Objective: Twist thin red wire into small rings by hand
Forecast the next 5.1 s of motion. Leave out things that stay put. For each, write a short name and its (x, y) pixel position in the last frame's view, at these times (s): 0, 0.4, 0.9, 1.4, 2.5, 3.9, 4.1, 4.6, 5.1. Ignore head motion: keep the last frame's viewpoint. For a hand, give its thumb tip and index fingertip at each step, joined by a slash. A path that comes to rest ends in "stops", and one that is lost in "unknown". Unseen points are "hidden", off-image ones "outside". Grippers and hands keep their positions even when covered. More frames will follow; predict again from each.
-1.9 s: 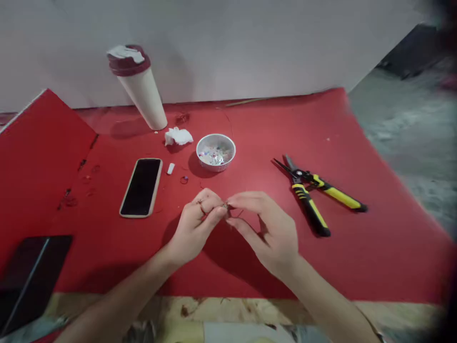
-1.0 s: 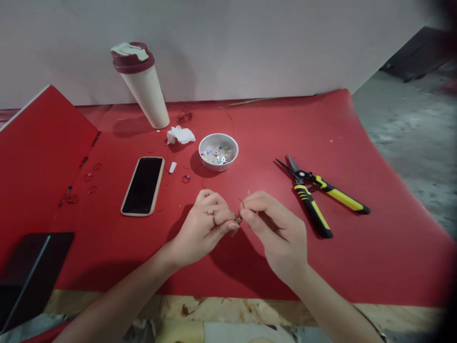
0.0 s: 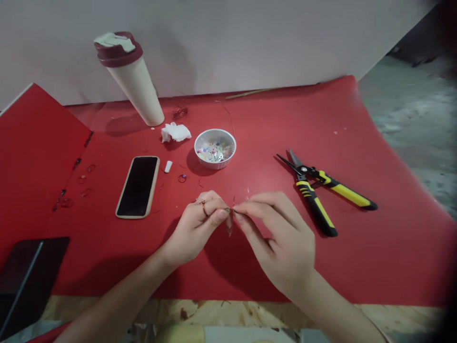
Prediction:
left hand: (229, 207)/(227, 231) (232, 208)/(224, 232) (231, 206)/(226, 227) (231, 206)/(230, 230) (232, 209)/(226, 232) (237, 223)/(225, 249) (230, 210)/(222, 235) (232, 209)/(226, 234) (231, 205)/(228, 229)
right hand: (245, 212)/(233, 214) (245, 212)/(228, 215) (240, 204)/(233, 209) (234, 203)/(235, 205) (236, 200)/(238, 209) (246, 207)/(234, 222) (240, 202)/(233, 213) (240, 199)/(236, 202) (234, 202)/(235, 200)

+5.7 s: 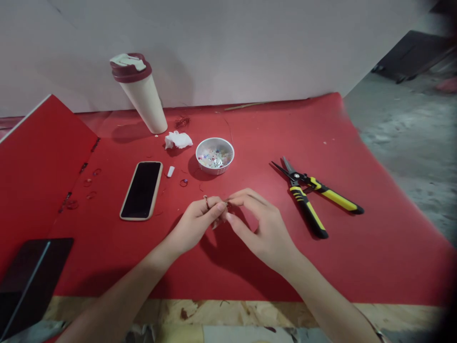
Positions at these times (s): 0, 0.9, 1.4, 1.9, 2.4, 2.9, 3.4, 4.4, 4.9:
small red wire ring: (227, 205) (228, 206) (226, 205) (230, 209) (236, 214) (236, 215) (231, 209) stops
left hand: (226, 202)/(221, 222) (222, 206)/(221, 218) (223, 203)/(223, 223) (227, 208)/(225, 231) (234, 216)/(227, 242) (236, 217)/(228, 243) (228, 209)/(228, 231) (230, 209)/(227, 230) (227, 207)/(220, 228)
right hand: (232, 213)/(227, 212) (231, 207)/(233, 220) (229, 214)/(229, 214) (241, 212)/(237, 218) (239, 206)/(242, 212) (236, 201)/(235, 208) (237, 208)/(232, 213) (242, 207)/(232, 216) (238, 209)/(230, 215)

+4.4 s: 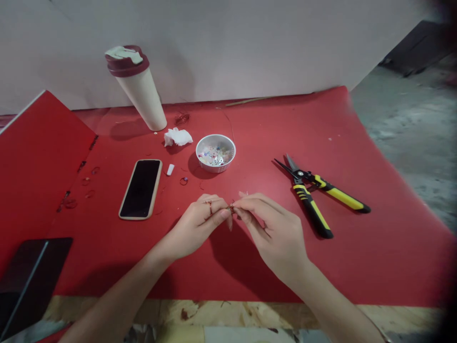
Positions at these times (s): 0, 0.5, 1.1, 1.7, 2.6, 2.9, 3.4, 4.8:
left hand: (231, 209)/(228, 231) (227, 207)/(221, 228) (232, 217)/(220, 241) (230, 215)/(223, 241) (230, 215)/(223, 242) (230, 210)/(224, 236) (230, 203)/(222, 226) (222, 199)/(218, 223)
right hand: (244, 207)/(233, 216) (240, 209)/(231, 215) (233, 212)/(240, 228) (245, 200)/(243, 190) (240, 206)/(232, 216) (240, 206)/(233, 212) (230, 208)/(232, 208) (228, 204)/(228, 218)

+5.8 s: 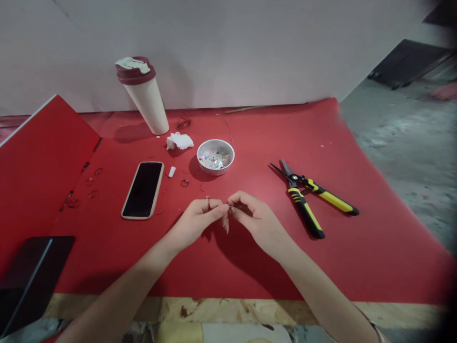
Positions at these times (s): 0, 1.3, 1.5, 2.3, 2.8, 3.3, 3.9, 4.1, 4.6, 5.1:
left hand: (229, 206)/(225, 228) (224, 198)/(221, 220) (225, 200)/(221, 220) (225, 200)/(222, 219) (224, 202)/(228, 217) (227, 200)/(231, 219) (226, 206)/(226, 218) (226, 204)/(227, 220) (230, 208)/(229, 229) (223, 202)/(226, 224)
right hand: (229, 207)/(230, 212) (230, 208)/(226, 204) (231, 211)/(226, 207) (226, 211)/(224, 209) (229, 209)/(226, 205) (232, 207)/(231, 208) (235, 201)/(238, 216) (237, 200)/(240, 215) (238, 198)/(243, 212) (232, 208)/(231, 212)

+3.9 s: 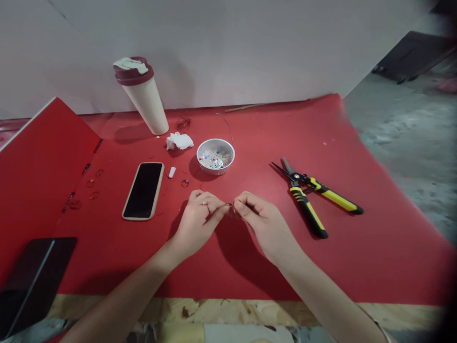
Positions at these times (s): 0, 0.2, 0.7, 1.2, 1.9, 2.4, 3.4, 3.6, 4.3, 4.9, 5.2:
left hand: (226, 206)/(226, 218) (226, 204)/(227, 221) (230, 209)/(229, 230) (223, 202)/(226, 225) (226, 206)/(222, 232) (230, 210)/(218, 232) (231, 208)/(216, 232) (232, 209)/(217, 232) (230, 209)/(220, 231) stops
right hand: (235, 202)/(238, 217) (238, 201)/(241, 215) (238, 199)/(244, 212) (232, 209)/(231, 213) (236, 213)/(233, 217) (237, 215)/(233, 217) (232, 209)/(233, 222) (233, 208)/(232, 222) (235, 205)/(235, 222) (237, 209)/(234, 222) (235, 203)/(237, 220)

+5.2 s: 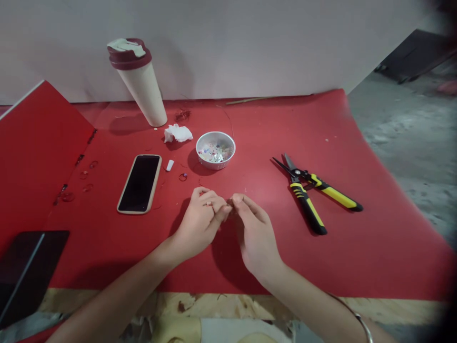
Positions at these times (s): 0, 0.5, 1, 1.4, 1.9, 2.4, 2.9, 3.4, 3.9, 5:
small red wire ring: (231, 203) (226, 205) (228, 207) (230, 206) (228, 203) (228, 212) (227, 208) (228, 207) (227, 203) (226, 201)
left hand: (228, 203)/(220, 226) (223, 197)/(213, 222) (226, 202)/(212, 222) (227, 204)/(214, 222) (224, 201)/(214, 222) (223, 210)/(217, 224) (220, 208)/(220, 220) (223, 208)/(220, 223) (221, 201)/(214, 223) (223, 198)/(211, 219)
right hand: (236, 198)/(237, 215) (232, 203)/(230, 214) (232, 206)/(231, 217) (231, 207)/(233, 218) (231, 205)/(233, 214) (233, 213)/(229, 219) (234, 209)/(227, 214) (234, 207)/(227, 213) (231, 207)/(227, 210) (230, 201)/(230, 209)

